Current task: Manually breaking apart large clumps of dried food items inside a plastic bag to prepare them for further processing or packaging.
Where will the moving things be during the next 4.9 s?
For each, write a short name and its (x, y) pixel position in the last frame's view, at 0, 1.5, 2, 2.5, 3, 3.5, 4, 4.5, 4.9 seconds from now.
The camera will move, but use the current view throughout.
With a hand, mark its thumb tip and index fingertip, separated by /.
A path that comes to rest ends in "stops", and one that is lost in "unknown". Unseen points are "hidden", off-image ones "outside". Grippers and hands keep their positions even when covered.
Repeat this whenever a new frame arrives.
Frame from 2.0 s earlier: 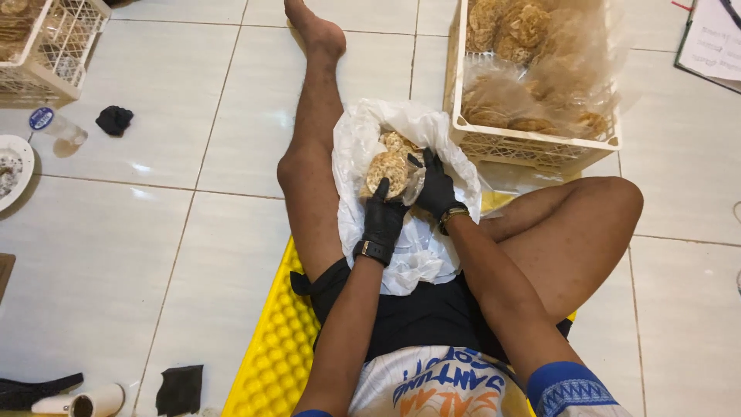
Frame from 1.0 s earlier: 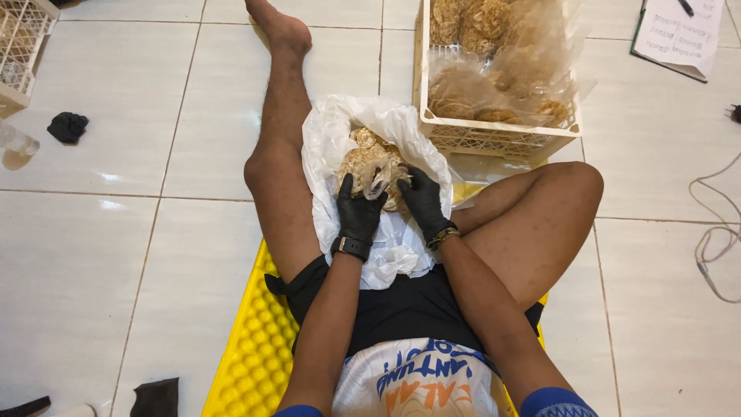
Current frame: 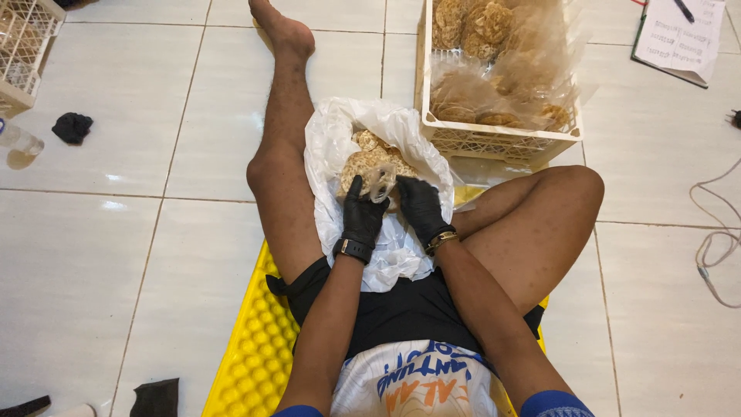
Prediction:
left hand: (358, 175)/(371, 178) (365, 173)/(359, 178) (387, 179)/(370, 175) (388, 179)/(385, 184) (369, 173)/(375, 179) (382, 176)/(376, 176) (368, 173)/(373, 177) (378, 175)/(374, 178) (376, 177)/(370, 178)
right hand: (399, 187)/(396, 180) (412, 172)/(412, 171) (411, 172)/(414, 172) (407, 171)/(413, 169) (415, 166)/(420, 166) (403, 174)/(411, 170) (420, 167)/(425, 160) (399, 177)/(406, 168) (392, 184)/(397, 162)

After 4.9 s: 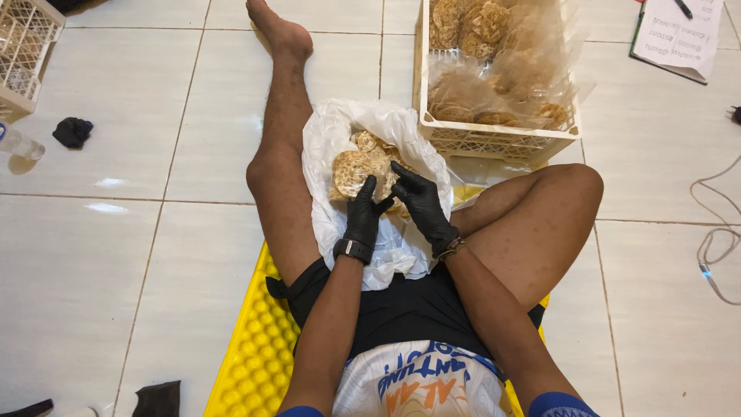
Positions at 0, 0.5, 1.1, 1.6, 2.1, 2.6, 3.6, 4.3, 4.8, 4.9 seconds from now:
clear plastic pouch of crackers: (357, 174) (369, 177) (367, 177) (367, 177) (371, 180) stops
left hand: (373, 178)/(368, 179) (380, 180)/(378, 175) (372, 172)/(360, 175) (375, 174)/(362, 175) (388, 190)/(374, 172) stops
right hand: (390, 185)/(394, 163) (401, 177)/(399, 162) (406, 180)/(409, 173) (393, 193)/(398, 186) (408, 174)/(395, 170) (403, 189)/(405, 183) (397, 190)/(406, 187) (401, 184)/(409, 184) (401, 195)/(397, 184) (402, 191)/(399, 186)

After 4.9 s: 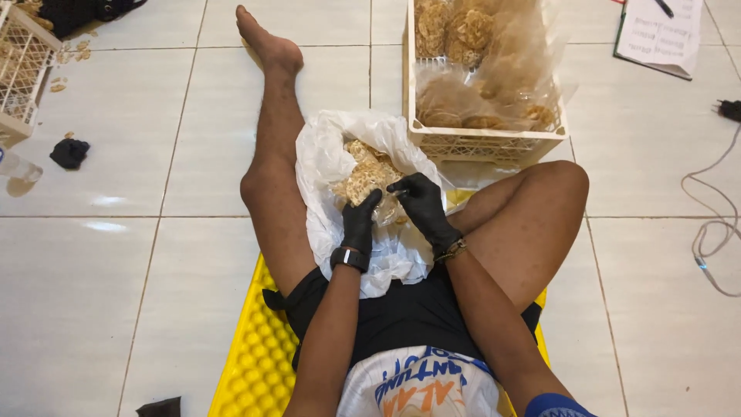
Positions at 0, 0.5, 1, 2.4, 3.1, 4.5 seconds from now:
clear plastic pouch of crackers: (369, 184) (367, 184) (368, 185) (347, 178) (342, 182) (338, 183)
left hand: (380, 191)/(363, 186) (377, 189)/(361, 184) (381, 192)/(362, 184) (337, 182)/(344, 174) (355, 174)/(346, 184) (349, 184)/(348, 182)
right hand: (394, 195)/(391, 189) (392, 199)/(391, 186) (395, 201)/(394, 186) (389, 184)/(412, 198) (377, 190)/(381, 189) (377, 216)/(378, 199)

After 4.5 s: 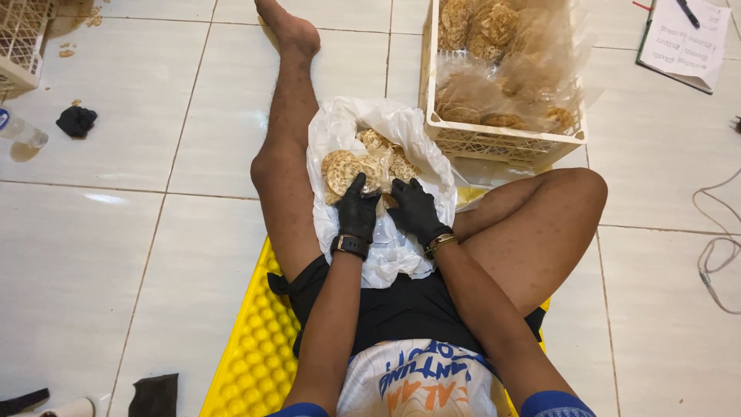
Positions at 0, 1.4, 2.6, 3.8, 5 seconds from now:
clear plastic pouch of crackers: (350, 173) (363, 176) (372, 176) (380, 176) (381, 176)
left hand: (361, 174)/(360, 172) (365, 172)/(369, 173) (374, 178)/(375, 175) (382, 177)/(386, 180) (380, 180)/(383, 180)
right hand: (387, 209)/(388, 191) (412, 177)/(415, 175) (412, 179)/(417, 171) (416, 171)/(424, 168) (423, 169)/(427, 167)

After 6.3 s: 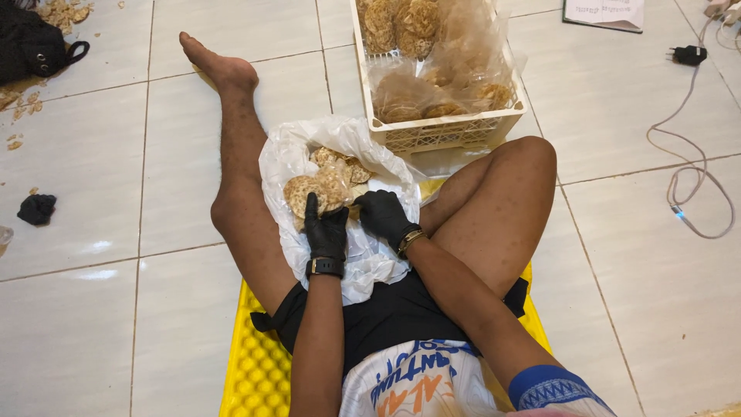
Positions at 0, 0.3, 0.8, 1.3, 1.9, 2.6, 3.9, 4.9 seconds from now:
clear plastic pouch of crackers: (315, 193) (323, 192) (329, 190) (331, 189) (309, 194) (308, 195) (321, 191) (327, 190)
round pale cracker: hidden (372, 181) (369, 185) (359, 189) hidden hidden hidden hidden
left hand: (310, 192)/(323, 191) (320, 188)/(331, 193) (329, 184)/(335, 198) (332, 185)/(337, 196) (303, 196)/(314, 193) (305, 196)/(312, 189) (321, 192)/(324, 187) (328, 189)/(328, 190)
right hand: (362, 212)/(357, 203) (370, 187)/(371, 166) (370, 185)/(372, 169) (366, 186)/(371, 183) (372, 179)/(375, 177) (368, 203)/(383, 180) (375, 193)/(375, 173) (392, 173)/(397, 172)

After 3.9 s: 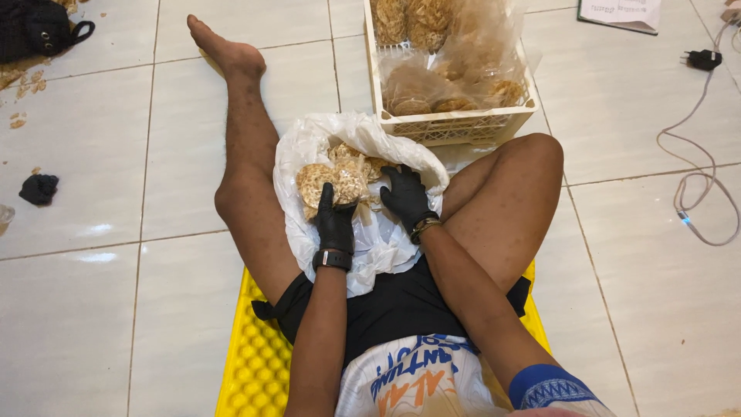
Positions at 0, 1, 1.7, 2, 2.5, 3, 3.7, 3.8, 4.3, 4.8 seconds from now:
clear plastic pouch of crackers: (328, 185) (334, 184) (342, 183) stops
left hand: (328, 186)/(331, 181) (336, 184)/(335, 185) (342, 183)/(341, 185) (342, 185)/(341, 185) (338, 183)/(342, 183) (341, 185)/(344, 183) (346, 182)/(341, 189) stops
right hand: (382, 189)/(383, 169) (400, 169)/(404, 168) (395, 168)/(402, 169) (395, 169)/(401, 166) (402, 171)/(404, 161) (398, 169)/(397, 166) (378, 174)/(385, 173) (378, 175)/(385, 174) (386, 176)/(387, 166) (386, 178)/(389, 170)

